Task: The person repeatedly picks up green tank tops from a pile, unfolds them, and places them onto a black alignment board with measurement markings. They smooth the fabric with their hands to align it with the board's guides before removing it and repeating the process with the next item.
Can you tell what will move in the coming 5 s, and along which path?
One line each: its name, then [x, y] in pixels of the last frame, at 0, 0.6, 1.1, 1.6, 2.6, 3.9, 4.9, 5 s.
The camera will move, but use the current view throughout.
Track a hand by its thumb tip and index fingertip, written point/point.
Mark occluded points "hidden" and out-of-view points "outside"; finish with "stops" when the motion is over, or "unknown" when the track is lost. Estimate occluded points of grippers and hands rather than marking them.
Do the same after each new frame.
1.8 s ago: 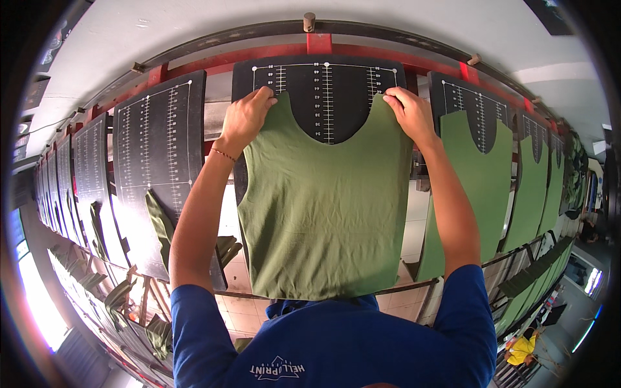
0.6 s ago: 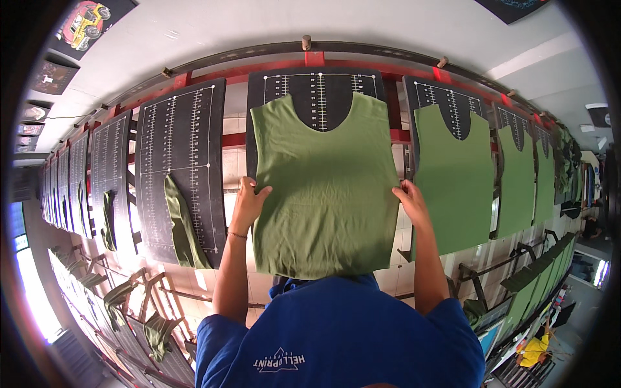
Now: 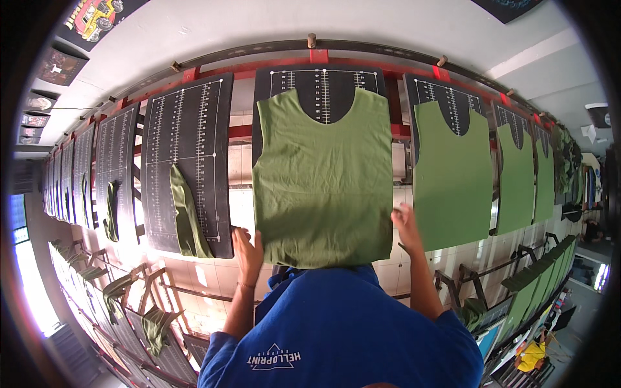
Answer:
left hand: [257, 234]/[247, 231] [264, 256]/[260, 255] [257, 263]/[255, 268] [256, 266]/[254, 270] [252, 276]/[256, 283] [249, 204]/[244, 199] [258, 155]/[253, 149] [256, 132]/[250, 124]
right hand: [392, 215]/[401, 203] [397, 257]/[395, 261] [396, 264]/[400, 269] [400, 267]/[405, 272] [409, 265]/[402, 256] [395, 231]/[395, 231] [351, 147]/[362, 122] [320, 180]/[330, 151]

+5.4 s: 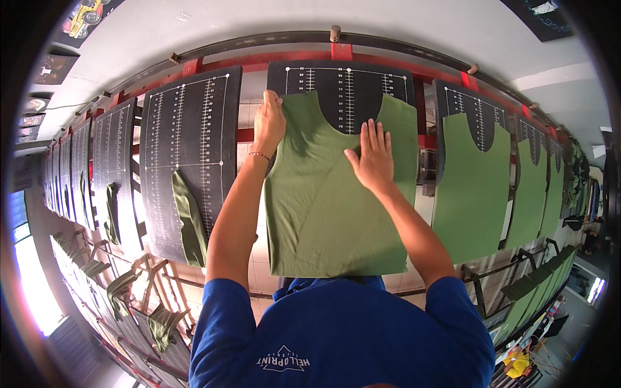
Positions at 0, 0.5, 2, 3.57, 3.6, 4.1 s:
left hand: [280, 102]/[276, 100] [294, 135]/[299, 127] [274, 182]/[268, 178] [327, 131]/[316, 108] [333, 140]/[325, 117] [265, 268]/[247, 256]
right hand: [342, 159]/[359, 130] [308, 226]/[292, 194] [291, 124]/[300, 92] [338, 282]/[333, 254] [332, 282]/[326, 254] [336, 231]/[343, 201]

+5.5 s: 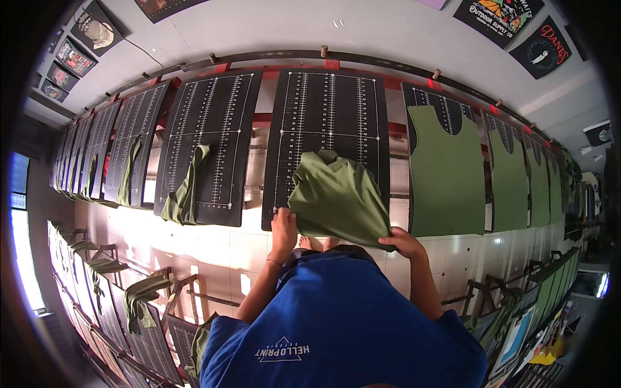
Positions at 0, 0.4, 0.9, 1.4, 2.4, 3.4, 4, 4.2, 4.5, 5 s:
green tank top: [338, 201] [346, 210] [341, 135] [324, 166] [333, 178] [330, 179] [329, 176] [329, 172] stops
left hand: [295, 216]/[291, 215] [288, 228]/[297, 221] [244, 60]/[255, 60] [244, 174]/[240, 174] [285, 175]/[283, 170] [306, 116]/[308, 104] [303, 115]/[300, 112] [301, 105]/[297, 105] [300, 92]/[296, 90] [301, 93]/[296, 91]
right hand: [380, 239]/[375, 233] [409, 229]/[402, 204] [463, 85]/[449, 81] [422, 192]/[419, 183] [389, 166]/[393, 160] [371, 120]/[370, 109] [372, 118]/[374, 114] [373, 109]/[377, 108] [369, 94]/[373, 94] [366, 94]/[370, 94]

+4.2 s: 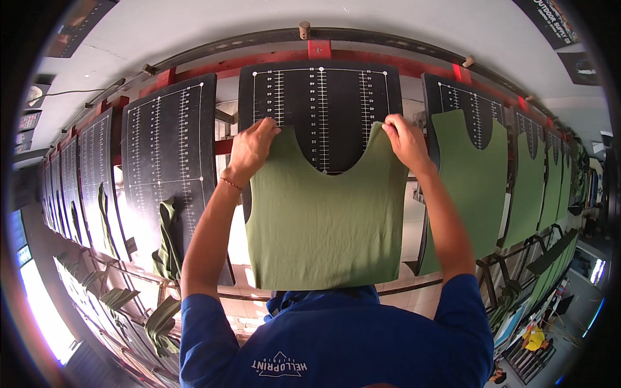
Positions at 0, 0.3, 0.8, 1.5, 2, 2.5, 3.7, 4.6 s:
green tank top: [325, 221] [325, 208] [325, 205] [324, 199] [326, 203] [328, 203] [322, 209] [322, 209]
left hand: [277, 129]/[270, 129] [273, 104]/[267, 102] [275, 102]/[268, 100] [254, 244]/[248, 240] [259, 287]/[259, 288] [260, 282]/[259, 285] [285, 318]/[285, 317] [270, 307]/[267, 304]
right hand: [384, 125]/[389, 124] [378, 100]/[384, 99] [373, 96]/[378, 95] [405, 222]/[401, 214] [404, 271]/[405, 275] [401, 269]/[403, 272] [264, 128]/[262, 93] [362, 195]/[358, 158]

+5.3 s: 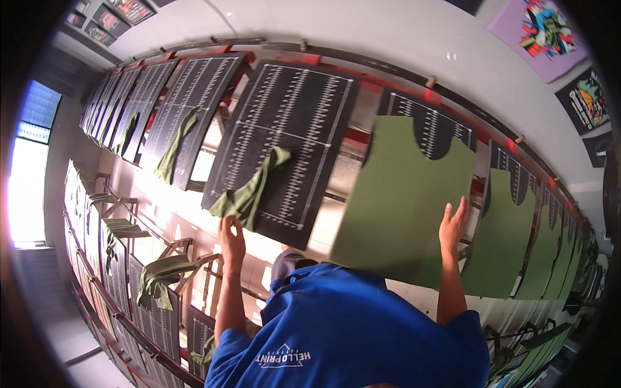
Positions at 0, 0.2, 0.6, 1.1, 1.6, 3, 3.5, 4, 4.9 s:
green tank top: [248, 192] [257, 193] [235, 200] [261, 164] [250, 149] [270, 158] [284, 193] [265, 168] [270, 154]
left hand: [238, 222]/[235, 217] [237, 210]/[225, 198] [198, 190]/[197, 190] [205, 167]/[217, 175] [225, 186]/[216, 167] [209, 206]/[210, 190] [207, 246]/[207, 235] [257, 110]/[260, 97] [272, 84]/[267, 83]
right hand: [449, 206]/[463, 198] [319, 211]/[320, 206] [279, 198]/[281, 200] [320, 197]/[327, 193] [223, 154]/[222, 161] [317, 240]/[318, 240] [312, 286]/[314, 288] [322, 123]/[326, 106] [339, 96]/[343, 96]

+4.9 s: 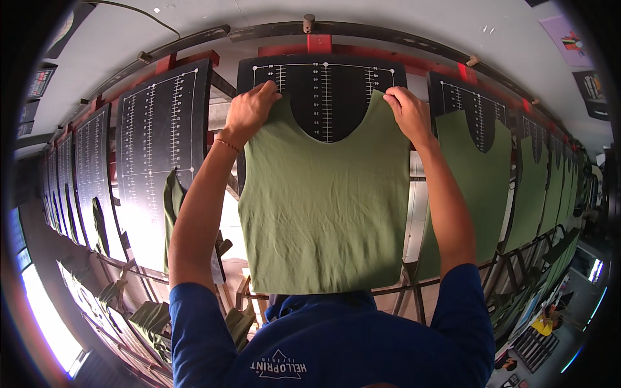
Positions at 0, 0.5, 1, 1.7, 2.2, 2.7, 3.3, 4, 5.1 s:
green tank top: [173, 209] [173, 209] [173, 209] [173, 209] [173, 209] [173, 209] [173, 209] [173, 209] [197, 227]
left hand: [278, 95]/[268, 95] [281, 94]/[273, 93] [234, 186]/[225, 184] [251, 285]/[248, 284] [250, 270]/[243, 263] [241, 200]/[236, 202] [226, 210]/[223, 210] [240, 300]/[238, 297] [179, 257]/[175, 256]
right hand: [386, 97]/[391, 96] [382, 96]/[387, 95] [418, 175]/[419, 168] [400, 274]/[402, 275] [410, 256]/[412, 254] [322, 186]/[332, 155] [237, 167]/[234, 133] [364, 223]/[361, 186] [275, 273]/[285, 264]

